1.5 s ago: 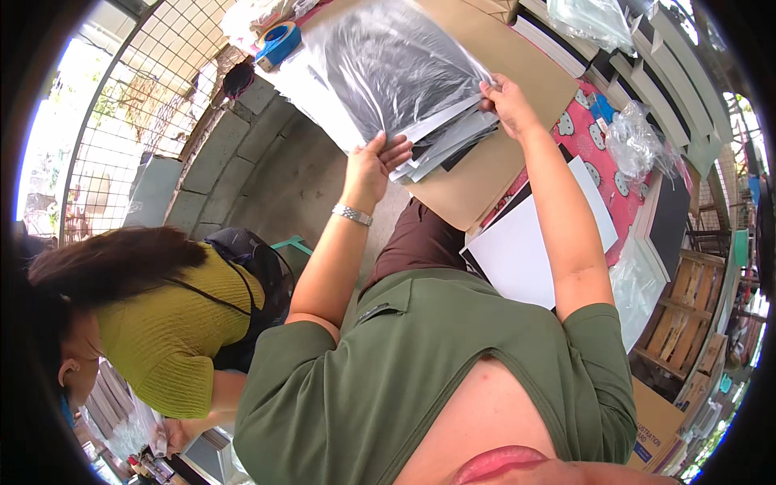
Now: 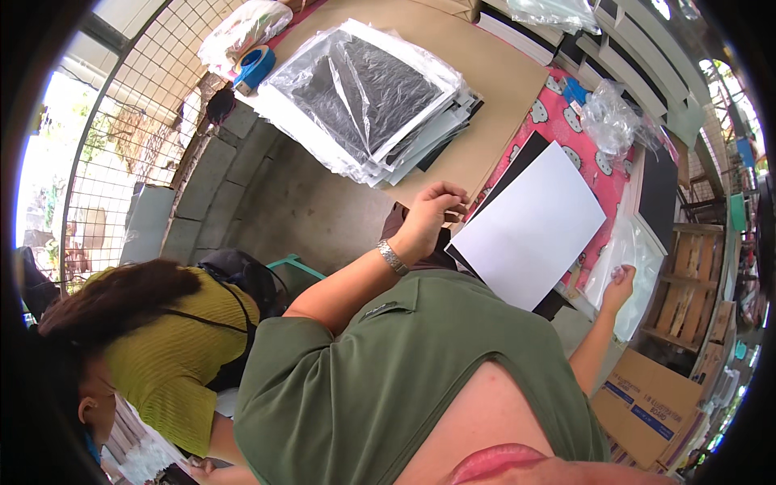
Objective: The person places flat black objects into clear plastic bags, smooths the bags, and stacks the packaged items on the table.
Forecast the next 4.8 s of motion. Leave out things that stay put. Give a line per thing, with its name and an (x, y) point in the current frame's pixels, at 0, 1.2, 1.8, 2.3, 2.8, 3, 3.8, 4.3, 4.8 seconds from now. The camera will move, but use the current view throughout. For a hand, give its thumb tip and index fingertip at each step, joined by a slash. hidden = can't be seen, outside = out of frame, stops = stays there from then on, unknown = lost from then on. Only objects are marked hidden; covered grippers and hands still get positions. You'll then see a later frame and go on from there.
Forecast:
white board: (530, 224) (530, 224) (530, 224) (530, 224) (530, 224) (530, 224) (530, 224) (530, 224) (618, 188)
clear plastic bag: (626, 273) (529, 236) (486, 239) (457, 176) (383, 304) stops
clear plastic bag: hidden (599, 292) (573, 321) (547, 242) (524, 231) (545, 231) (578, 214) (572, 185) (642, 144)
left hand: (458, 201)/(462, 198) (524, 186)/(518, 177) (458, 162)/(467, 167) (492, 129)/(487, 133) (573, 172)/(566, 178) (575, 156)/(574, 159) (545, 157)/(551, 167) (546, 146)/(540, 138) (565, 51)/(577, 61)
right hand: (621, 268)/(623, 266) (549, 190)/(546, 187) (578, 295)/(603, 313) (485, 224)/(485, 223) (573, 195)/(595, 180) (566, 241)/(556, 209) (623, 218)/(611, 215) (605, 210)/(605, 210) (695, 210)/(690, 189)

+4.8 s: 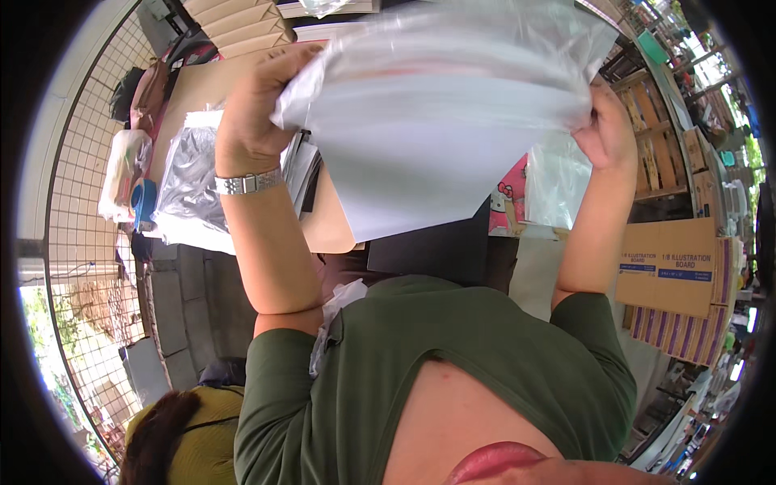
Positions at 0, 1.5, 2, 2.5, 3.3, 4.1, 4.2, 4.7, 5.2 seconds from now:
white board: (430, 145) (217, 163) (218, 190) stops
clear plastic bag: (333, 318) (333, 318) (267, 373) (285, 350) (352, 221) (522, 242) (491, 223) (387, 194) (393, 216)
clear plastic bag: (449, 67) (218, 163) (218, 190) (221, 185) stops
left hand: (301, 49)/(326, 44) (237, 238)/(249, 245) (264, 235)/(282, 262) (281, 183)/(299, 199) (297, 194)/(303, 194) (441, 305)/(450, 213) (488, 307)/(525, 243) (328, 188)/(326, 183) (349, 205)/(341, 185)
right hand: (582, 81)/(563, 63) (293, 139)/(295, 143) (294, 324)/(286, 322) (292, 305)/(292, 306) (399, 129)/(397, 137) (432, 184)/(443, 190) (409, 193)/(421, 194) (452, 206)/(457, 205) (392, 169)/(382, 179)

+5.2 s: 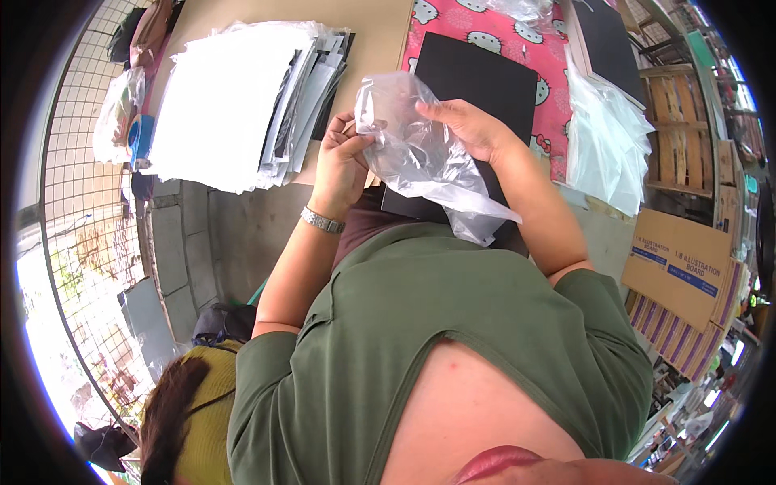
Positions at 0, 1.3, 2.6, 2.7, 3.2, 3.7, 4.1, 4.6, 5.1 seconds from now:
clear plastic bag: (424, 152) (484, 144) (458, 170) (457, 178) (463, 162) (459, 151) (452, 182) (508, 112) (476, 74)
left hand: (370, 134)/(362, 111) (466, 141)/(460, 129) (420, 114)/(415, 83) (437, 133)/(444, 115) (396, 97)/(387, 73) (394, 96)/(403, 100) (400, 61)/(416, 73) (452, 107)/(455, 115) (414, 39)/(418, 45)
right hand: (425, 98)/(411, 108) (388, 224)/(387, 212) (458, 98)/(445, 79) (448, 105)/(432, 89) (465, 105)/(466, 104) (470, 110)/(466, 111) (515, 175)/(502, 169) (585, 86)/(573, 80) (541, 80)/(540, 68)

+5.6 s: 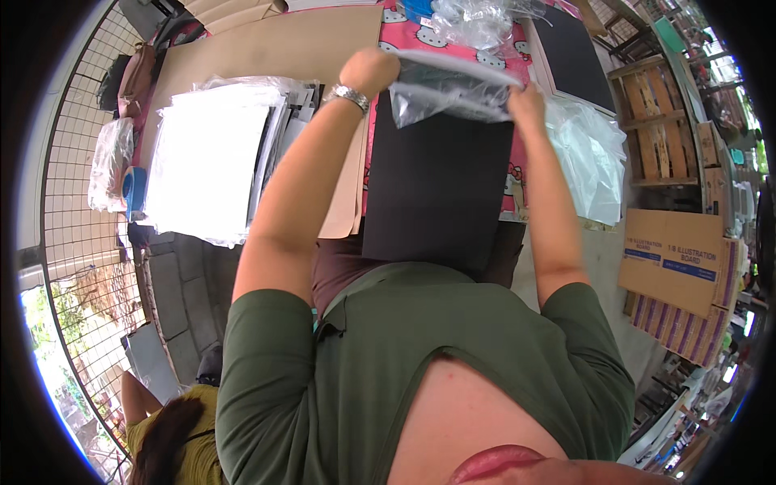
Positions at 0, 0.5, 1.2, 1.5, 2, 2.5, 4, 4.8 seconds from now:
black board: (439, 172) (461, 104) (442, 84) (393, 183) (369, 188) (209, 145) (202, 172) (202, 172)
clear plastic bag: (451, 87) (457, 27) (443, 83) (391, 184) (371, 186) (210, 144) (202, 172) (202, 172)
left hand: (387, 61)/(380, 68) outside/(349, 6) (328, 143)/(344, 169) (349, 251)/(349, 269) (340, 230)/(349, 226) (242, 215)/(247, 209) (267, 213)/(268, 204) (340, 190)/(344, 180)
right hand: (516, 82)/(523, 87) (616, 61)/(592, 41) (487, 164)/(483, 166) (470, 240)/(476, 251) (461, 250)/(455, 246) (441, 152)/(435, 133) (605, 131)/(611, 125) (581, 117)/(585, 117)

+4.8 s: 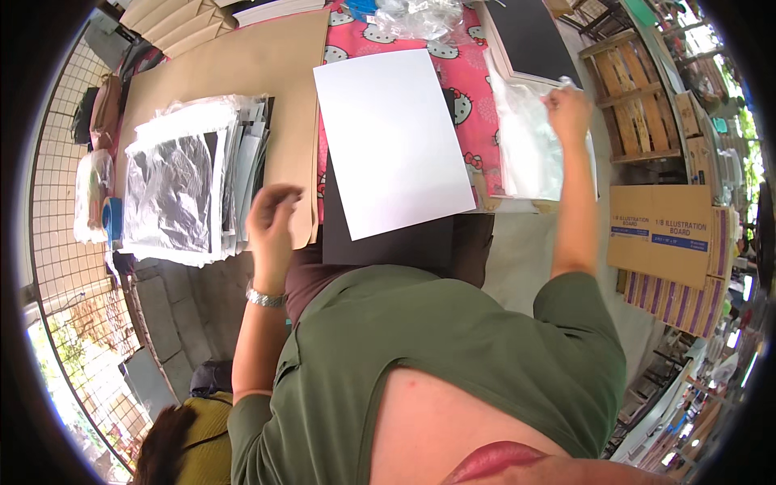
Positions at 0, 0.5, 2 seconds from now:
clear plastic bag: (540, 133) (404, 225) (388, 241)
left hand: (291, 201)/(295, 190) (381, 190)/(374, 185) (349, 193)/(334, 156)
right hand: (549, 100)/(554, 100) (428, 157)/(446, 157) (375, 165)/(376, 168)

